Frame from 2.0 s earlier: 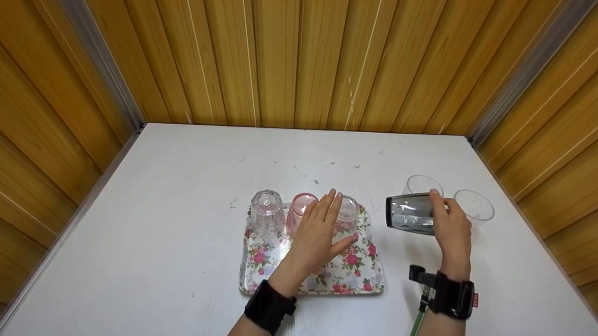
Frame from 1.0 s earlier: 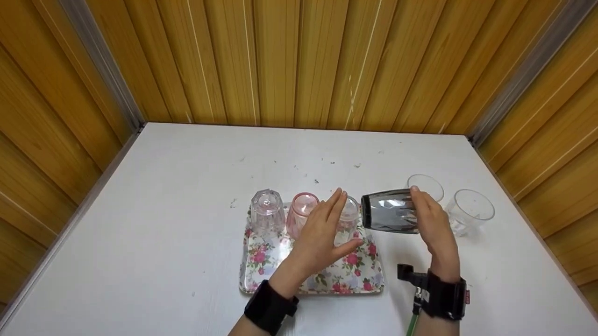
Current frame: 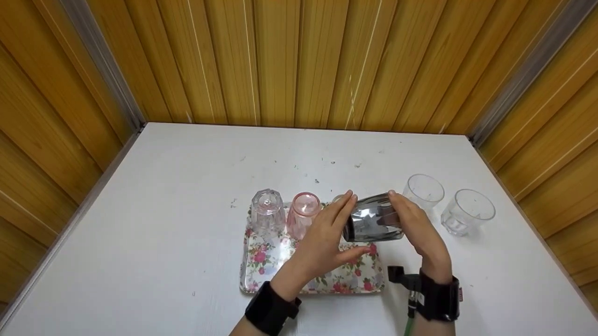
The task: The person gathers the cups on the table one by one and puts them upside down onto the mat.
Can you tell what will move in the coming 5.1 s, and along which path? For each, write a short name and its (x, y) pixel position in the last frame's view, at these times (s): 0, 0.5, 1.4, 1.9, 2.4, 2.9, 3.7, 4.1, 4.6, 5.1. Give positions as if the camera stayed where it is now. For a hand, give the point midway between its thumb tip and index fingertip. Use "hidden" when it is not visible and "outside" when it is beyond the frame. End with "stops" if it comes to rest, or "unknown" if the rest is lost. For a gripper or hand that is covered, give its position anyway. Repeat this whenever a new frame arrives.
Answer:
dark gray glass tumbler: (373, 218) (371, 220) (370, 224) (371, 224) (370, 224) (369, 225) (368, 225) stops
right hand: (389, 200) (386, 203) (384, 205) (383, 205) (382, 206) (384, 205) (378, 200) (378, 200) (377, 203) (377, 206)

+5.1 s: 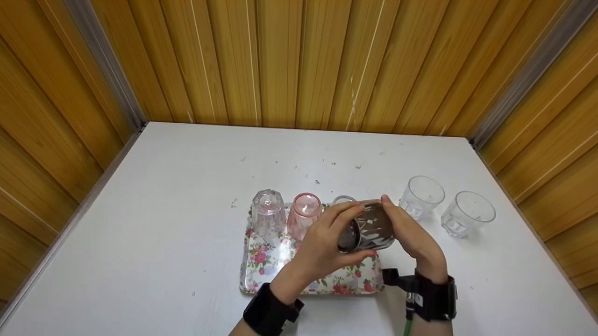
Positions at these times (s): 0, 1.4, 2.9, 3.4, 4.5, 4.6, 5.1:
dark gray glass tumbler: (365, 229) (362, 230) (356, 231) (354, 232) (352, 234) (352, 235) (353, 243)
right hand: (377, 207) (373, 209) (366, 212) (361, 214) (355, 217) (356, 215) (375, 203)

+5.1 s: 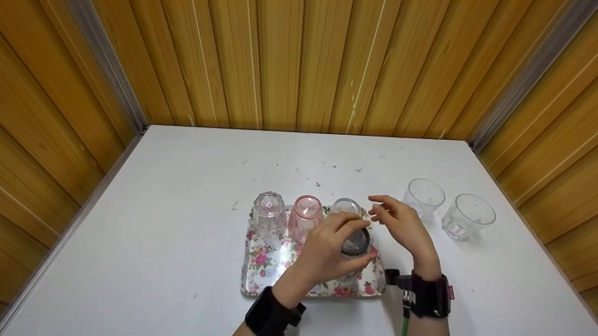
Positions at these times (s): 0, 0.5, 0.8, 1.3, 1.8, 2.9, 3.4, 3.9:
dark gray glass tumbler: (354, 245) (352, 255) (346, 259) (323, 267) (303, 264) (275, 259) (271, 258) (269, 256)
left hand: (377, 243) (375, 253) (369, 257) (346, 264) (329, 254) (302, 241) (298, 243) (293, 243)
right hand: (376, 205) (392, 196) (402, 195) (408, 196) (415, 199) (415, 193) (415, 188) (414, 187)

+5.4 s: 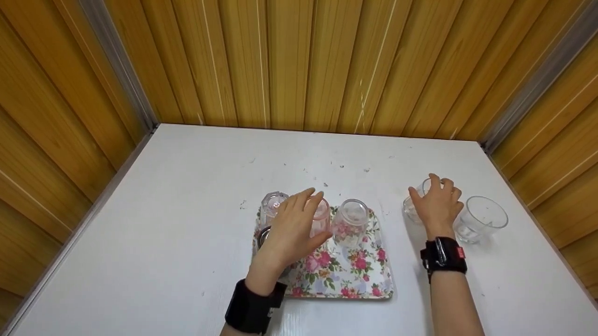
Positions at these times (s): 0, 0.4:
left hand: (331, 217) (351, 218)

